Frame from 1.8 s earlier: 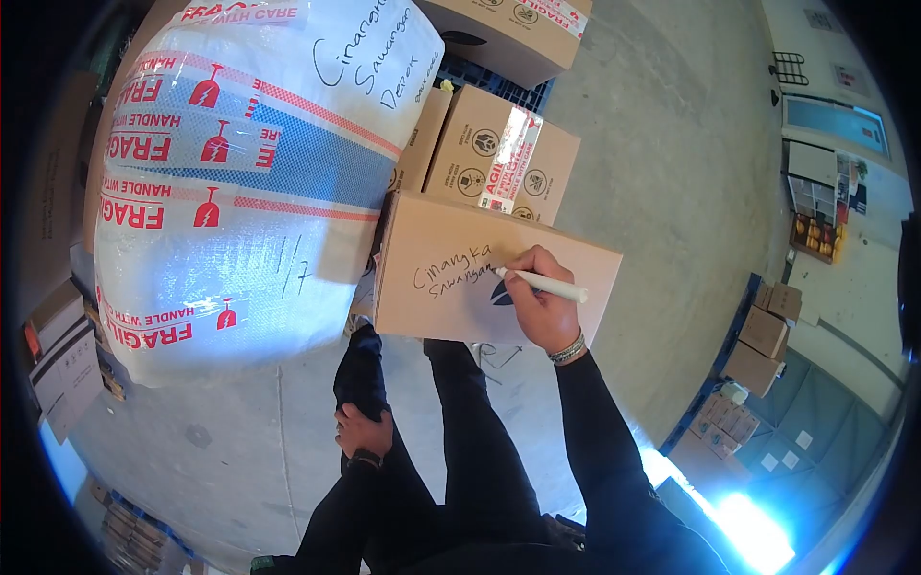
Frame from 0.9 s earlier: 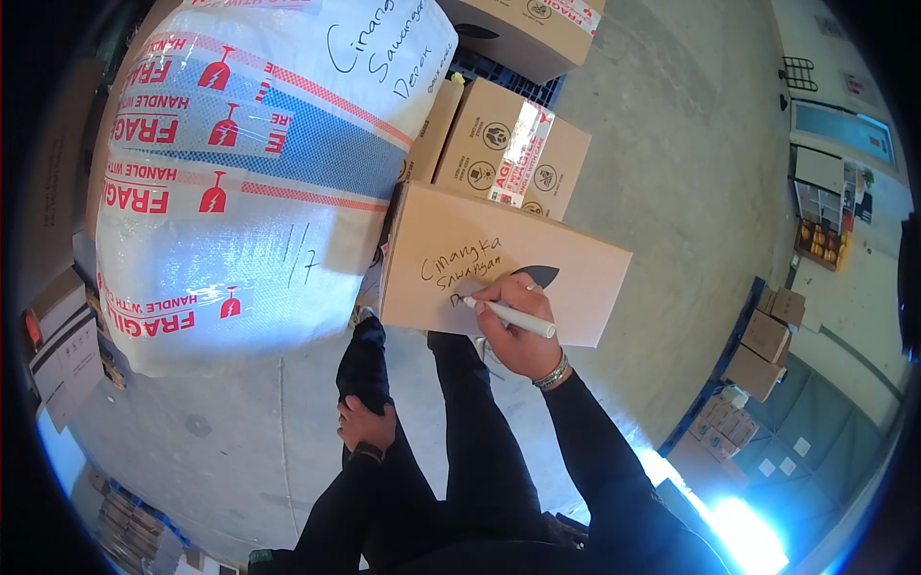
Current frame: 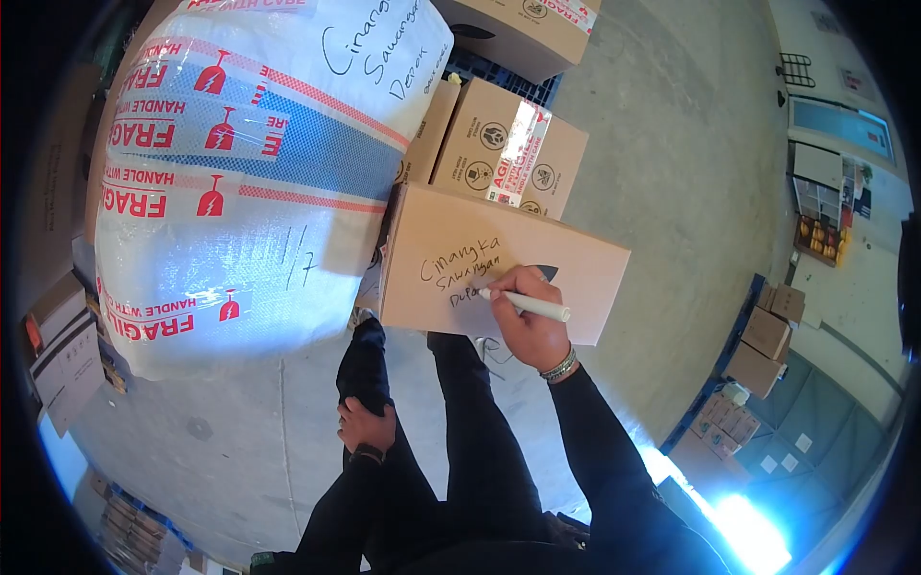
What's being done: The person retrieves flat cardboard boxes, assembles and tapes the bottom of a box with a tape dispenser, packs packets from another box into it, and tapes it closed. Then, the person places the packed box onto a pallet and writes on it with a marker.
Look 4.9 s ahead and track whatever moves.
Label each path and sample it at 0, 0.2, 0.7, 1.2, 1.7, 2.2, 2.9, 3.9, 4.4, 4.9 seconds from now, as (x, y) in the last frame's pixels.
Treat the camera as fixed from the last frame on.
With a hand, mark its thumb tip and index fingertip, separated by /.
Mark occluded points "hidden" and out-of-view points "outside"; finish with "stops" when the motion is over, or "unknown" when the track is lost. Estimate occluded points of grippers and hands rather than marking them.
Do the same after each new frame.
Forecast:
white marker: (527, 303) (528, 303) (560, 310) (591, 352) (621, 319) (544, 360) (544, 343) (558, 343) stops
right hand: (493, 296)/(497, 294) (499, 293)/(504, 292) (534, 295)/(532, 290) (588, 329)/(597, 314) (629, 294)/(636, 282) (522, 342)/(525, 333) (522, 325)/(527, 323) (534, 328)/(540, 323) stops

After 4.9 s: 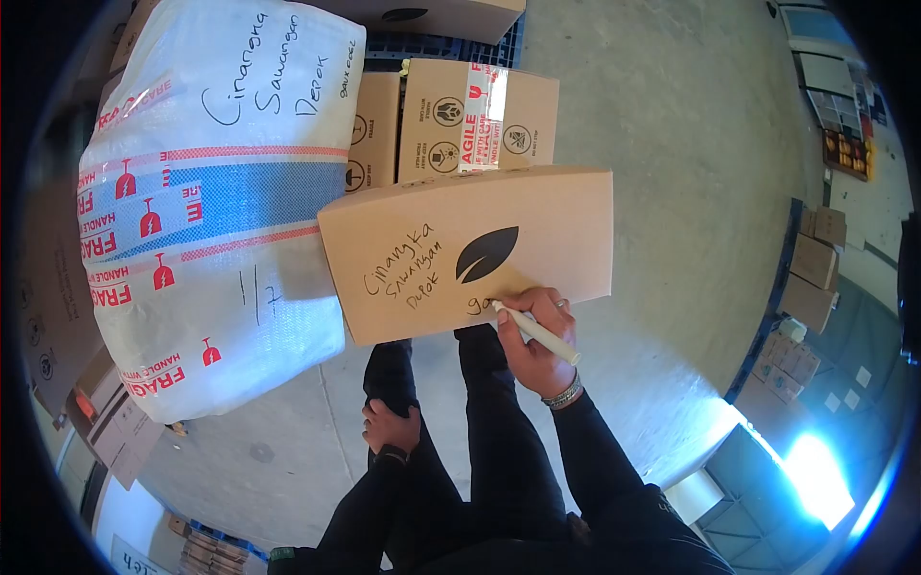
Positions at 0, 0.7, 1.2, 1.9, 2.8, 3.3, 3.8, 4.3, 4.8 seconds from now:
white marker: (535, 332) (565, 323) (585, 322) (579, 329) (581, 322) (591, 319) (595, 319) (622, 289) (604, 209)
black marker cap: hidden hidden hidden hidden hidden hidden hidden (392, 403) (336, 306)
right hand: (504, 318)/(510, 315) (530, 306)/(535, 305) (551, 305)/(555, 303) (549, 314)/(554, 302) (549, 305)/(552, 301) (558, 297)/(563, 298) (567, 297)/(571, 298) (598, 267)/(593, 269) (573, 194)/(575, 196)

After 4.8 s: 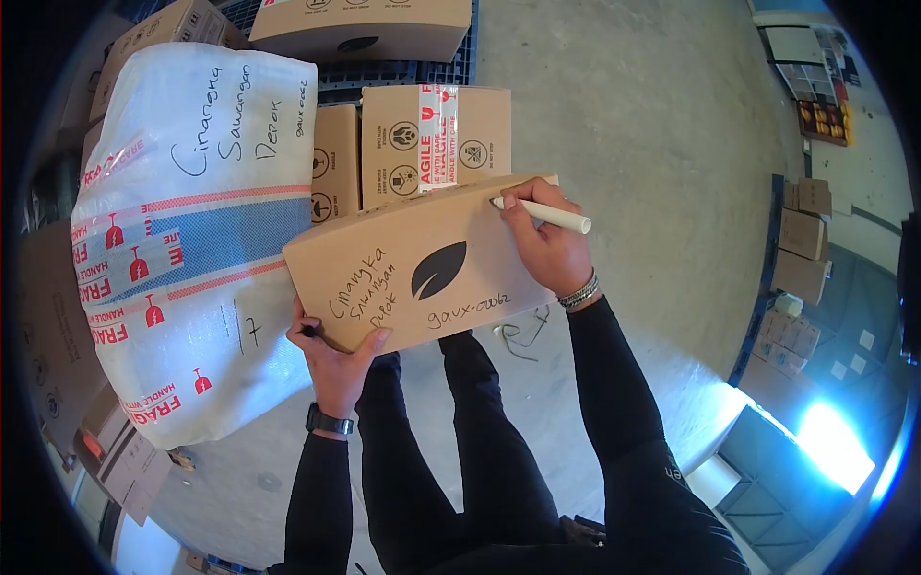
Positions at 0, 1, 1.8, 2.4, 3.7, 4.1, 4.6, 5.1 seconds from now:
white marker: (544, 213) (609, 250) (544, 261) (585, 216) (551, 384) (496, 502) outside (204, 570)
brown cardboard box with leaf logo and handwriting: (429, 263) (430, 261) (440, 269) (446, 274) (399, 208) stops
black marker cap: (308, 331) (307, 329) (292, 284) (286, 293) hidden hidden hidden hidden
left hand: (382, 333)/(316, 314) (375, 331)/(314, 314) (326, 270)/(304, 274) (310, 261)/(303, 284) unknown
right hand: (510, 203)/(514, 204) (590, 228)/(577, 227) (511, 244)/(509, 234) (560, 199)/(576, 186) (519, 393)/(519, 356) (463, 513)/(458, 487) outside (201, 571)/(180, 556)

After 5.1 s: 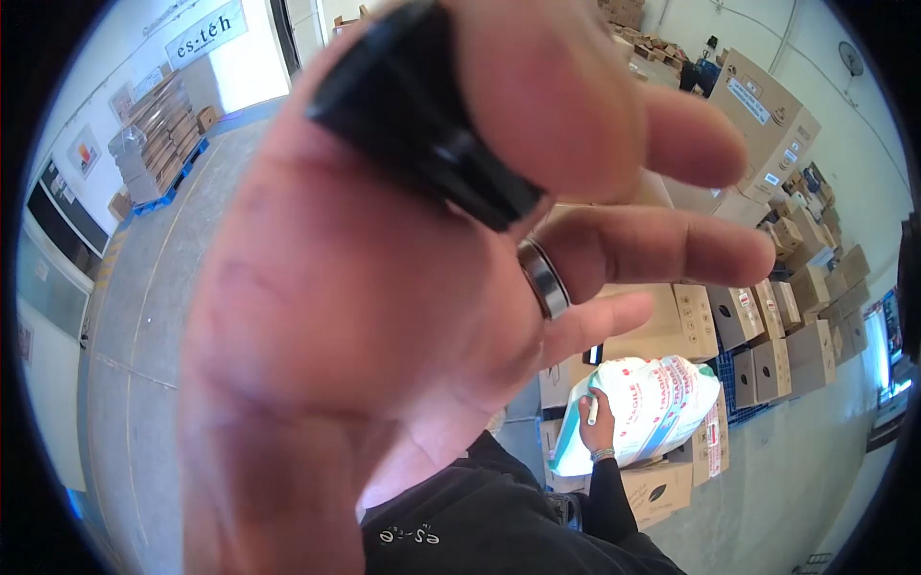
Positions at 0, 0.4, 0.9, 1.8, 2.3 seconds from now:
white marker: (593, 410) (620, 345) (628, 342) (577, 198) (585, 236)
black marker cap: (417, 122) (528, 37) (547, 37) hidden hidden
left hand: (573, 367)/(536, 182) (649, 156)/(609, 88) (609, 130)/(578, 85) (549, 199)/(555, 190) (554, 234)/(561, 226)
right hand: (584, 401)/(593, 389) (610, 337)/(618, 326) (620, 327)/(622, 322) (567, 178)/(562, 179) (574, 214)/(570, 221)

